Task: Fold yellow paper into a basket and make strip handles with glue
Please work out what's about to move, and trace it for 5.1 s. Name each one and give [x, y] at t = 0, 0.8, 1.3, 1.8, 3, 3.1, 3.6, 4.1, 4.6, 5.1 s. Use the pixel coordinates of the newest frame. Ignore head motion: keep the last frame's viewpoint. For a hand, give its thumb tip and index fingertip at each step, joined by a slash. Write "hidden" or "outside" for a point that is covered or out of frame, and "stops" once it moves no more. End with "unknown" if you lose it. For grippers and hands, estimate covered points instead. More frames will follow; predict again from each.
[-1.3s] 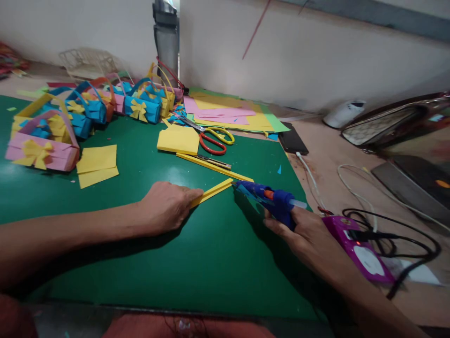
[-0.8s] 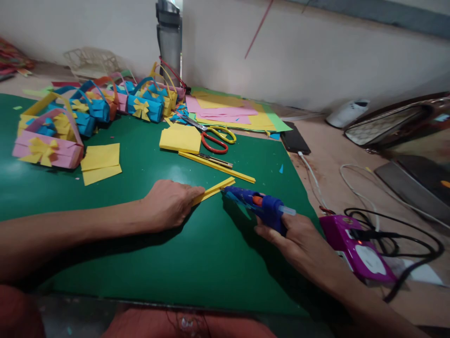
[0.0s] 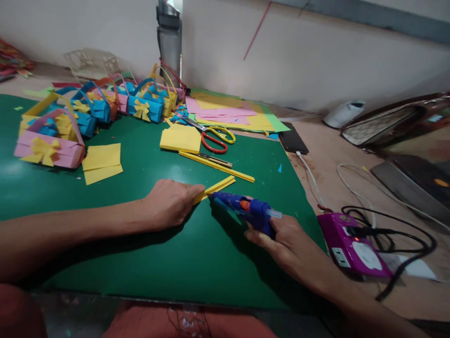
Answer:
blue hot glue gun: [252, 210] [275, 195] [275, 195] [275, 196] [294, 191] [294, 191] [289, 192] [292, 191] [284, 191] [257, 224]
folded yellow paper strip: [200, 197] [201, 197] [195, 203] [193, 206] [193, 206] [193, 206] [196, 209] [196, 208] [196, 207] [197, 202]
left hand: [193, 198]/[200, 190] [190, 199]/[201, 193] [209, 177]/[213, 177] [209, 196]/[223, 191] [212, 190]/[231, 188] [212, 192]/[231, 187] [216, 194]/[230, 188] [213, 195]/[233, 183] [211, 199]/[210, 200] [193, 199]/[209, 199]
right hand: [245, 225]/[236, 205] [265, 209]/[268, 212] [267, 208]/[265, 206] [266, 208]/[261, 197] [279, 204]/[278, 205] [279, 204]/[277, 205] [277, 206]/[274, 205] [276, 204]/[275, 205] [272, 205]/[270, 205] [249, 243]/[251, 246]

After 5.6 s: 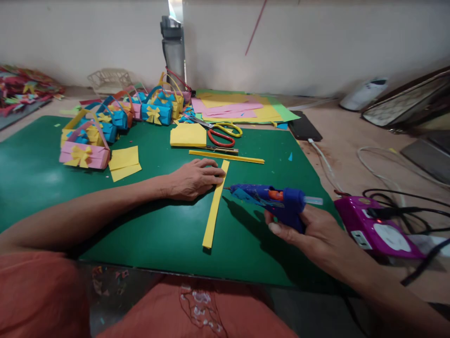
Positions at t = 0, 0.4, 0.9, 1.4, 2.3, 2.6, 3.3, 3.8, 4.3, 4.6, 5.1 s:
blue hot glue gun: [280, 202] [271, 213] [262, 204] [256, 211] [255, 245] [254, 253] [258, 192] [261, 156] [242, 156] stops
left hand: [214, 186]/[223, 186] [214, 182]/[225, 181] [215, 190]/[228, 179] [214, 189]/[228, 179] [213, 206]/[227, 179] [213, 207]/[221, 183] [215, 204]/[221, 195] [211, 204]/[223, 195] [197, 219]/[214, 212] [190, 227]/[207, 223] [187, 237]/[207, 233]
right hand: [264, 217]/[266, 219] [264, 229]/[268, 234] [258, 222]/[260, 222] [257, 233]/[252, 221] [257, 266]/[235, 232] [259, 273]/[235, 232] unknown

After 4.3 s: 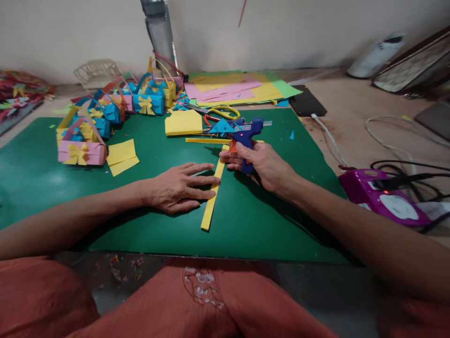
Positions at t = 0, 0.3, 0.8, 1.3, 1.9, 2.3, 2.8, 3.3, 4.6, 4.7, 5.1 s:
blue hot glue gun: [240, 137] [240, 136] [239, 135] [228, 144] [227, 144] [262, 120] [327, 105] [366, 90] [341, 105] [341, 105] [357, 97]
folded yellow paper strip: [215, 186] [215, 186] [214, 189] [213, 192] [212, 193] [214, 191] [215, 192] [244, 189] [271, 150] [274, 147] [265, 121]
left hand: [198, 205]/[215, 197] [192, 213]/[209, 208] [190, 223]/[209, 217] [188, 222]/[218, 204] [182, 254]/[210, 244] [196, 172]/[195, 174] [204, 183]/[211, 179] [231, 197]/[237, 193] [250, 203]/[254, 182] [260, 200]/[261, 175] [241, 138]/[249, 138]
right hand: [230, 141]/[228, 147] [229, 142]/[228, 145] [228, 142]/[227, 146] [217, 157]/[220, 158] [217, 158]/[220, 158] [247, 131]/[243, 136] [308, 111]/[299, 123] [347, 95]/[328, 111] [320, 113]/[304, 135] [323, 109]/[307, 131] [337, 103]/[315, 130]

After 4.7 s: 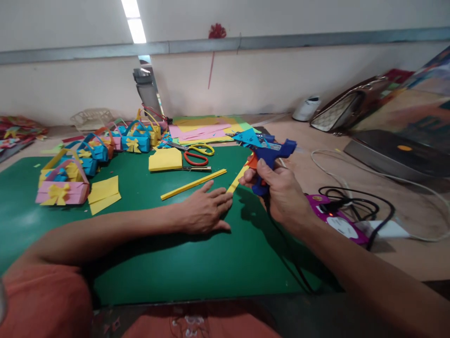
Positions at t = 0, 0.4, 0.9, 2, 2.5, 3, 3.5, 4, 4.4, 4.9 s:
blue hot glue gun: [266, 153] [273, 148] [258, 156] [253, 157] [253, 156] [251, 159] [235, 180] [228, 190] stops
folded yellow paper strip: [239, 177] [231, 155] stops
folded yellow paper strip: [194, 184] [194, 184] [194, 184] [194, 184] [194, 184] [196, 182] [180, 192] [182, 191] [182, 195] [183, 196]
left hand: [232, 227]/[232, 203] [211, 171]/[218, 170] [187, 172]/[187, 171] [185, 160]/[190, 165] [171, 163]/[184, 144] [194, 187]/[190, 189] [171, 199]/[179, 199] [178, 200]/[183, 200] [183, 202]/[189, 200] [184, 204]/[189, 203]
right hand: [255, 156]/[252, 169] [262, 153]/[257, 168] [247, 162]/[248, 171] [243, 166]/[244, 176] [242, 166]/[244, 176] [239, 168]/[241, 176] [227, 198]/[230, 199] [224, 205]/[227, 205] [223, 203]/[227, 204] [226, 204]/[231, 205]

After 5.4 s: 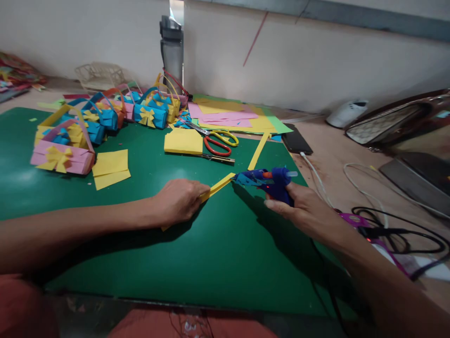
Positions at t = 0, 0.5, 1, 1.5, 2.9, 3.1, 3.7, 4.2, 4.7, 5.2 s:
blue hot glue gun: [269, 182] [272, 180] [269, 183] [251, 199] [279, 174] [282, 173] [281, 171] [280, 171] [284, 172] [275, 183]
folded yellow paper strip: [205, 195] [205, 195] [203, 198] [203, 197] [200, 202] stops
left hand: [199, 198]/[205, 195] [200, 198]/[206, 196] [200, 200]/[203, 202] [198, 200]/[206, 197] [213, 188]/[205, 191] [213, 191]/[220, 191] [209, 192]/[230, 185] [207, 193]/[233, 180] [215, 193]/[223, 180] [199, 183]/[206, 186]
right hand: [264, 198]/[274, 201] [266, 193]/[278, 196] [262, 200]/[276, 203] [248, 216]/[251, 215] [267, 186]/[261, 189] [269, 185]/[260, 189] [268, 183]/[260, 185] [266, 182]/[260, 187] [268, 183]/[263, 188] [261, 198]/[257, 203]

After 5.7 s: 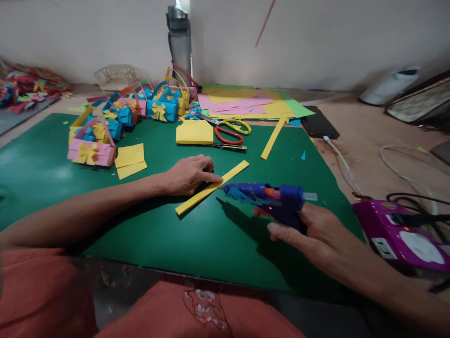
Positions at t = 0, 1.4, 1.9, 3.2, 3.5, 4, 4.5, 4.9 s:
blue hot glue gun: [274, 201] [237, 232] [236, 233] [232, 206] [223, 214] [215, 219] [273, 165] [254, 149]
left hand: [207, 178]/[220, 181] [210, 178]/[221, 180] [209, 177]/[221, 180] [210, 179]/[221, 180] [211, 180]/[221, 181] [211, 180]/[221, 180] [212, 187]/[218, 181] [213, 193]/[222, 181]
right hand: [266, 218]/[263, 220] [256, 240]/[231, 216] [255, 243]/[233, 219] [232, 222]/[230, 216] [222, 229]/[215, 219] [217, 233]/[215, 235] [252, 185]/[250, 188] [245, 151]/[239, 157]

